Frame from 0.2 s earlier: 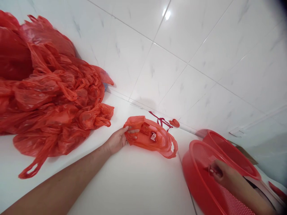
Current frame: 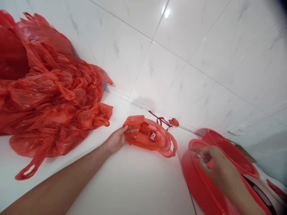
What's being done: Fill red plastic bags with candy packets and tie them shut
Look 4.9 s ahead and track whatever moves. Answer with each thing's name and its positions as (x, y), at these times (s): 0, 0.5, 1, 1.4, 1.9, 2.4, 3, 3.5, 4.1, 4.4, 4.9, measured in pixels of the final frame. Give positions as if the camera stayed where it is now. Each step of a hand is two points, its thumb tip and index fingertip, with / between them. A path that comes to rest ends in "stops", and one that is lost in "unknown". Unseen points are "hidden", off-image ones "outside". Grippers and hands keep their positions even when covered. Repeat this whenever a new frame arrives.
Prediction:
red plastic bag: (149, 136) (147, 134) (149, 136) (148, 136) (150, 138) (148, 136) (150, 134) (166, 142) (155, 145) (146, 143) (147, 139)
red patterned candy packets: (203, 156) (146, 136) (144, 136) (144, 136) (144, 136) (144, 136) (144, 136) hidden hidden hidden hidden
left hand: (129, 127)/(133, 126) (128, 126)/(133, 126) (129, 126)/(134, 128) (129, 127)/(134, 128) (130, 131)/(133, 131) (133, 127)/(135, 128) (132, 123)/(133, 123) (155, 98)/(156, 95) (138, 106)/(134, 95) (130, 140)/(123, 120) (140, 125)/(140, 123)
right hand: (200, 159)/(202, 159) (150, 137)/(150, 130) (157, 145)/(157, 137) (154, 146)/(153, 139) (154, 146)/(153, 140) (161, 146)/(161, 139) (178, 142)/(176, 148) (218, 131)/(212, 130) (199, 130)/(195, 122) (176, 143)/(173, 125) (163, 132)/(159, 130)

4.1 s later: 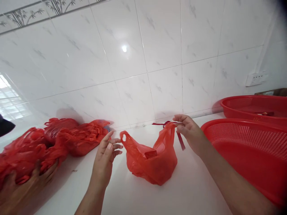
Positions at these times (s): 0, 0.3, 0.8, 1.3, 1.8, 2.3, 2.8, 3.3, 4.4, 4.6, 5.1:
red plastic bag: (152, 161) (151, 162) (152, 157) (148, 152) (148, 155) (150, 161) (152, 165) (151, 163) (153, 165) (152, 163) (156, 149)
left hand: (112, 143)/(112, 133) (131, 169)/(124, 152) (138, 148)/(141, 145) (131, 141)/(141, 141) (139, 148)/(139, 146) unknown
right hand: (176, 125)/(175, 117) (169, 148)/(164, 130) (160, 142)/(156, 142) (154, 136)/(155, 138) (159, 130)/(159, 142) (146, 143)/(145, 144) (146, 142)/(150, 148) (151, 141)/(148, 142) (152, 147)/(148, 144) (155, 139)/(152, 139) (173, 133)/(169, 131)

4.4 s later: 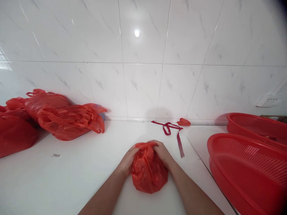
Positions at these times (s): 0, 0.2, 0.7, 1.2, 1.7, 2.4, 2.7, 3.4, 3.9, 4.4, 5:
red plastic bag: (149, 168) (149, 166) (155, 151) (156, 151) (154, 152) (154, 154) (156, 156) (101, 153) (16, 173) stops
right hand: (151, 148)/(147, 143) (156, 141)/(152, 139) (175, 138)/(171, 134) (176, 138)/(174, 135) (166, 135)/(171, 129) (167, 133)/(167, 139) (171, 133)/(169, 138) (170, 135)/(169, 136) (164, 139)/(170, 134) (159, 132)/(163, 129) (143, 139)/(144, 134)

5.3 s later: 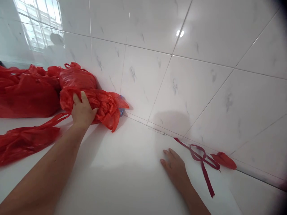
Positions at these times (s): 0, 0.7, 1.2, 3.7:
small crumpled red plastic bag: (98, 105) (135, 120) (174, 161) (129, 128)
left hand: (101, 107)/(83, 92) (131, 134)/(134, 124) (160, 180)/(173, 176) outside
right hand: (163, 159)/(164, 151) (166, 158)/(169, 149) (195, 168)/(179, 156) (217, 175)/(206, 179)

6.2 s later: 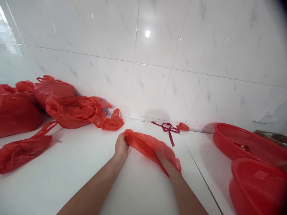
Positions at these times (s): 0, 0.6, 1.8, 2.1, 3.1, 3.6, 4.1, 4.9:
red plastic bag: (152, 149) (144, 154) (146, 146) (143, 145) (153, 155) (153, 155) (151, 157) (148, 157)
handful of assorted candy packets: (242, 147) (242, 147) (242, 147) (242, 147) (242, 147) (220, 147) (202, 147) (140, 157)

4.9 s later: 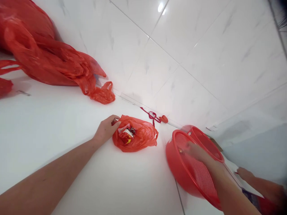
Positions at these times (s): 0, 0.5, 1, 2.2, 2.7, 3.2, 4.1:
red plastic bag: (135, 134) (132, 134) (131, 134) (136, 127) (137, 125) (134, 145) (137, 136)
left hand: (121, 122)/(121, 121) (121, 122)/(120, 121) (122, 122)/(119, 120) (132, 107)/(127, 99) unknown

